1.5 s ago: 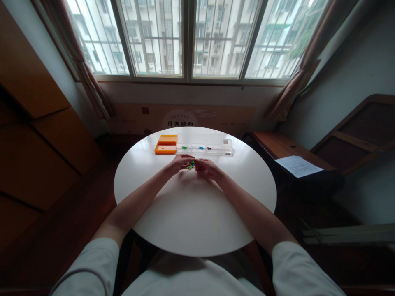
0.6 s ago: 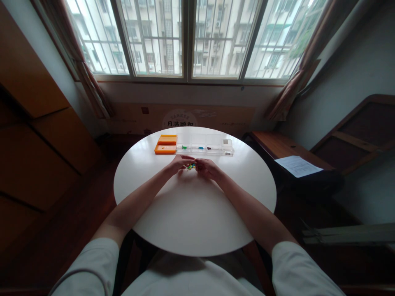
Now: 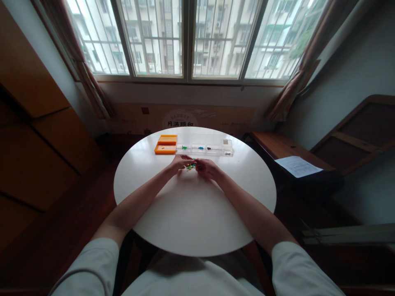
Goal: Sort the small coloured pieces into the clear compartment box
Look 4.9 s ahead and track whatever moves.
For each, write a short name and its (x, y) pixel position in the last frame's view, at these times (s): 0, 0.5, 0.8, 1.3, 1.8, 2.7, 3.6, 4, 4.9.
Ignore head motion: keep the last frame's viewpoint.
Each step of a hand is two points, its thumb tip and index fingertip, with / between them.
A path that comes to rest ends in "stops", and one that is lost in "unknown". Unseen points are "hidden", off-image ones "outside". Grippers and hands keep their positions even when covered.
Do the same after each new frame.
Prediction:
small coloured piece: (194, 160) (194, 160) (194, 160) (194, 159) (168, 148) (163, 150) (161, 149) (163, 149) (167, 149)
left hand: (196, 162)/(193, 161) (196, 162)/(193, 161) (196, 161)/(193, 161) (197, 160)/(195, 159) (170, 147)/(169, 146) (163, 150)/(164, 149) (161, 148)/(160, 149) (162, 148)/(162, 147) (179, 159)/(179, 158)

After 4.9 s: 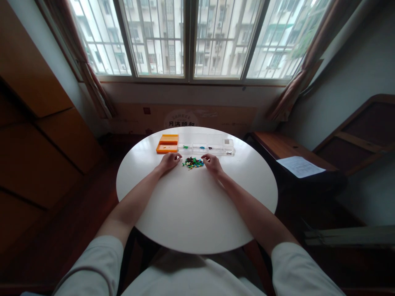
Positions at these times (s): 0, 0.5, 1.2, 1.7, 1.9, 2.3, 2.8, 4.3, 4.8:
left hand: (180, 159)/(181, 158) (180, 160)/(182, 159) (181, 160)/(182, 159) (181, 160)/(182, 159) (181, 160)/(182, 159) (181, 160)/(182, 159) (181, 158)/(182, 156) (194, 170)/(198, 164) (199, 181)/(198, 169)
right hand: (204, 159)/(201, 159) (203, 163)/(201, 163) (202, 165)/(200, 165) (198, 159)/(198, 159) (196, 162)/(196, 162) (197, 163)/(197, 162) (196, 164)/(196, 162) (196, 160)/(195, 158) (197, 163)/(195, 161)

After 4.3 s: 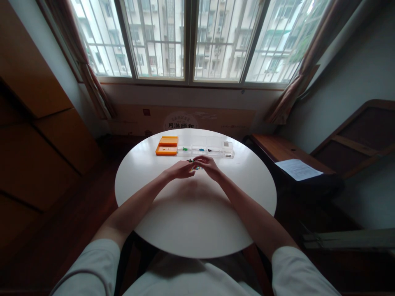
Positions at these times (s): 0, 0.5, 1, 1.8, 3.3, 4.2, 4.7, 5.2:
small coloured piece: (194, 161) (195, 163) (196, 164) (200, 166) (197, 163) stops
left hand: (193, 172)/(197, 166) (198, 183)/(197, 171) (197, 183)/(199, 172) (189, 171)/(188, 172) (196, 165)/(195, 165) stops
right hand: (196, 162)/(194, 161) (196, 166)/(194, 163) (198, 166)/(195, 163) (200, 170)/(200, 169) (198, 162)/(198, 166) stops

